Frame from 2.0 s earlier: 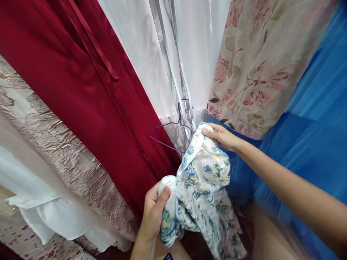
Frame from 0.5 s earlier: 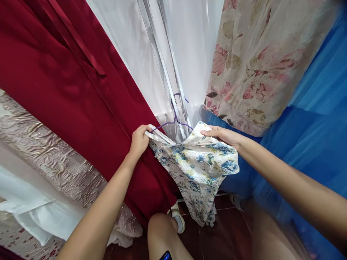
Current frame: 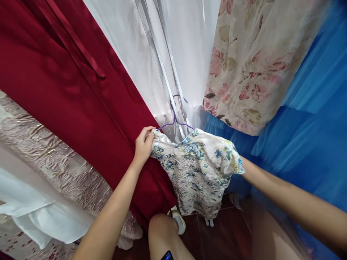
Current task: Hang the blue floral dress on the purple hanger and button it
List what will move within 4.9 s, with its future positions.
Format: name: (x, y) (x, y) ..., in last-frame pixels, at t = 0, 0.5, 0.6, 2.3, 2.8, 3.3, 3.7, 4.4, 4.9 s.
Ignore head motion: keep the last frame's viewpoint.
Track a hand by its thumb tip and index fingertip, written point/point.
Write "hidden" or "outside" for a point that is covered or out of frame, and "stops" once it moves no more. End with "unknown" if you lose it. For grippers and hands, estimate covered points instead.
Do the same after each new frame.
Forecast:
blue floral dress: (196, 168) (192, 172) (193, 171) hidden hidden (190, 181) (187, 175) (187, 180) (189, 180)
purple wire hanger: (176, 125) (175, 126) (173, 121) hidden (188, 124) stops
left hand: (153, 133)/(156, 130) (155, 138)/(149, 135) (153, 136)/(147, 135) unknown

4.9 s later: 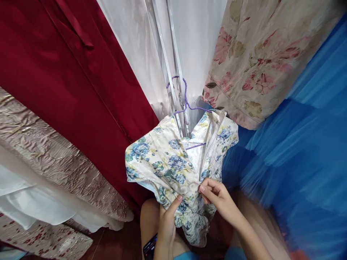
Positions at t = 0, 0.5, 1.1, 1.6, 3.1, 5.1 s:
blue floral dress: (182, 170) (190, 163) (189, 159) (189, 160) (191, 157) (212, 157)
left hand: (180, 193)/(170, 182) (179, 195)/(176, 194) (198, 190)/(201, 194) (197, 194)/(200, 196) (189, 171)/(190, 162) (179, 152)/(180, 154)
right hand: (201, 186)/(204, 197) (201, 191)/(204, 200) (199, 187)/(203, 197) (195, 170)/(200, 183) (190, 131)/(192, 139) (206, 165)/(205, 171)

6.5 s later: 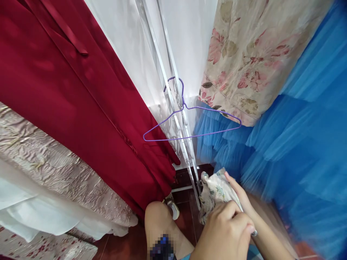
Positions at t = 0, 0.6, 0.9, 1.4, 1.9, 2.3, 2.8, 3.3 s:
blue floral dress: (218, 192) (230, 232) (238, 224) (209, 187) (179, 169) (179, 167) (187, 172) (203, 167)
left hand: (253, 232)/(257, 232) (215, 209)/(219, 219) (209, 220)/(205, 222) (168, 203)/(165, 203) (143, 145)/(142, 146) (149, 136)/(150, 137) (158, 133)/(163, 127) (158, 137)/(164, 132)
right hand: (223, 173)/(218, 181) (261, 257)/(255, 248) (241, 205)/(240, 211) (204, 139)/(197, 134) (191, 144)/(188, 138) (192, 147)/(189, 143) (200, 158)/(193, 146) (241, 134)/(239, 114)

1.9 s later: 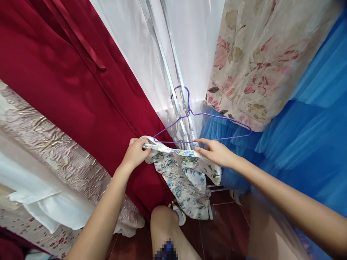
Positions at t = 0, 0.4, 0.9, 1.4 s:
blue floral dress: (185, 173) (185, 172) (193, 177) (209, 173)
left hand: (151, 149)/(150, 150) (157, 141)/(157, 142) (165, 138)/(170, 133) (164, 142)/(170, 137)
right hand: (197, 149)/(194, 143) (198, 152)/(195, 148) (205, 163)/(199, 151) (249, 140)/(246, 119)

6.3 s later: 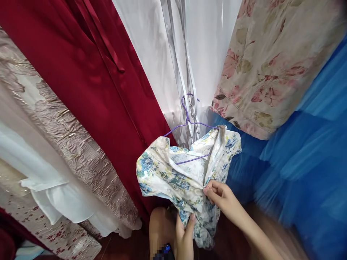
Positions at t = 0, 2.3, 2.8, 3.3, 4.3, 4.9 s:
blue floral dress: (190, 181) (198, 167) (197, 167) (194, 169) (192, 172) (192, 173)
left hand: (188, 214)/(179, 205) (203, 209)/(203, 211) (204, 209)/(204, 211) (205, 212)/(206, 214) (207, 215)/(211, 219) (205, 212)/(208, 216)

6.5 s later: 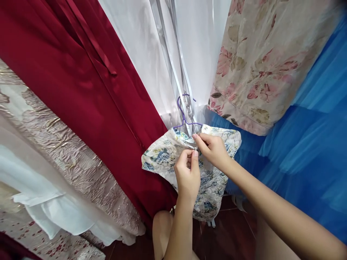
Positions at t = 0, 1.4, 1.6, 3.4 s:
blue floral dress: (198, 172) (200, 175) (199, 171) (245, 195)
left hand: (196, 153)/(198, 157) (180, 151)/(154, 142) (154, 150)/(153, 143) (213, 201)/(212, 198)
right hand: (194, 137)/(203, 148) (217, 139)/(234, 140) (227, 137)/(237, 129) unknown

